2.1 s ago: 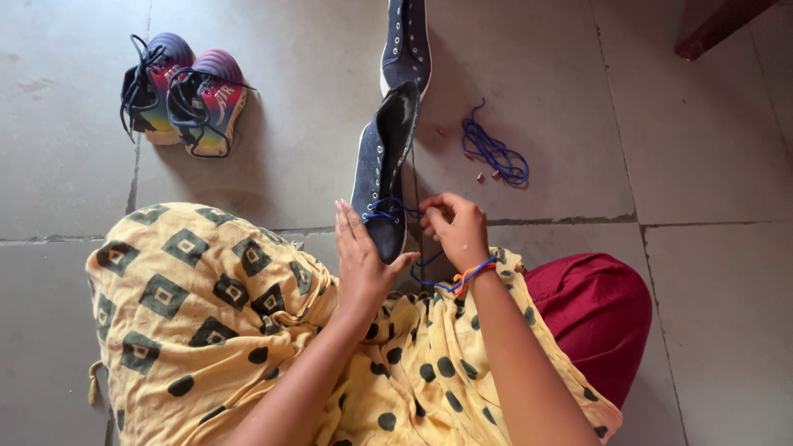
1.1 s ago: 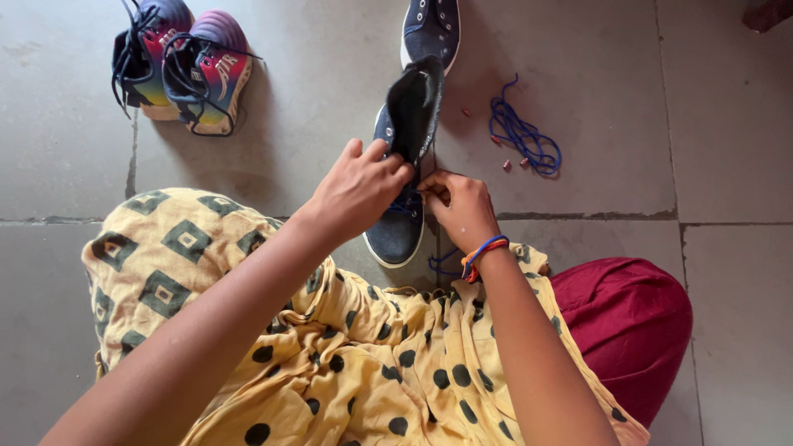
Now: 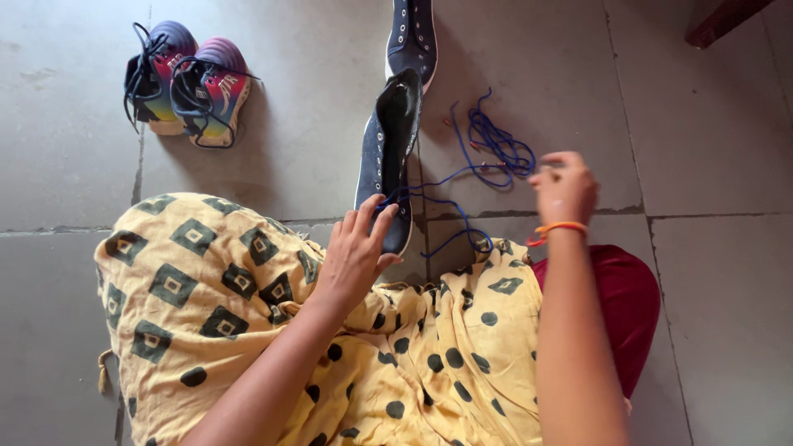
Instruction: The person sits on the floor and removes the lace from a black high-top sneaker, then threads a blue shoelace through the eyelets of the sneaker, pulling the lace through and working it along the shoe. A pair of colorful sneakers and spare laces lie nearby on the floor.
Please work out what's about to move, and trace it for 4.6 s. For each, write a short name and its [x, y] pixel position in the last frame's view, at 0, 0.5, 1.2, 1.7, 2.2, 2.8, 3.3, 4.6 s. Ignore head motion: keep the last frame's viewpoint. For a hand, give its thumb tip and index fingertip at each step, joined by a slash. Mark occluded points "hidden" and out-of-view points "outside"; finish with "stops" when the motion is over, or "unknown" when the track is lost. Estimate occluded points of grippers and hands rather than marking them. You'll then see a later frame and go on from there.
blue shoelace: [440, 192] [414, 191] [424, 195] [409, 193] [408, 192] [408, 193] [411, 193] [397, 194]
left hand: [396, 257]/[389, 204] [402, 227]/[385, 188] [405, 213]/[395, 174] [383, 210]/[375, 195] [388, 213]/[382, 195] [387, 202]/[379, 192] [395, 209]/[394, 194] [367, 209]/[373, 203]
right hand: [538, 165]/[536, 159] [412, 195]/[412, 185] [431, 189]/[427, 182] [410, 204]/[411, 193] [410, 197]/[409, 191] [416, 202]/[414, 199] [415, 205]/[416, 212] [415, 191]/[409, 196]

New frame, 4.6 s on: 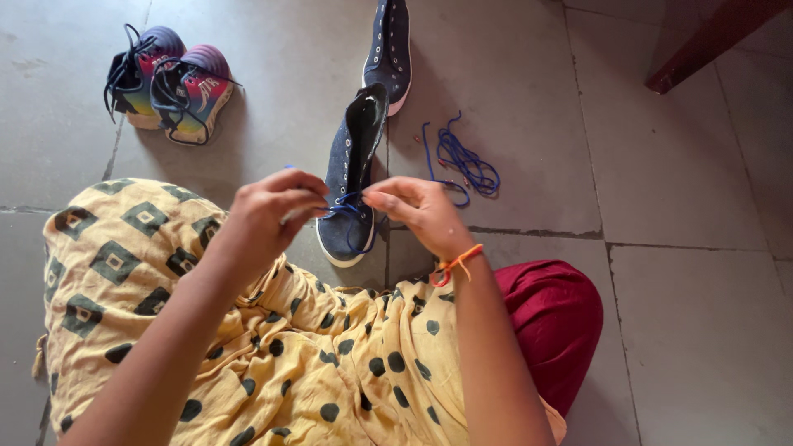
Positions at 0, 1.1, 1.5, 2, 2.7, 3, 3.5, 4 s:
blue shoelace: [357, 198] [362, 218] [392, 214] [387, 193] [382, 196] [388, 201] [398, 206] [400, 208]
left hand: [324, 209]/[330, 203] [352, 275]/[364, 268] [331, 217]/[340, 196] [340, 200]/[373, 168] [337, 189]/[351, 175] [336, 190]/[351, 177] stops
right hand: [376, 198]/[372, 204] [369, 227]/[368, 230] [418, 211]/[418, 202] [384, 195]/[392, 191] [370, 195]/[370, 186] [381, 204]/[379, 192] [387, 208]/[386, 198] [387, 211]/[383, 201]

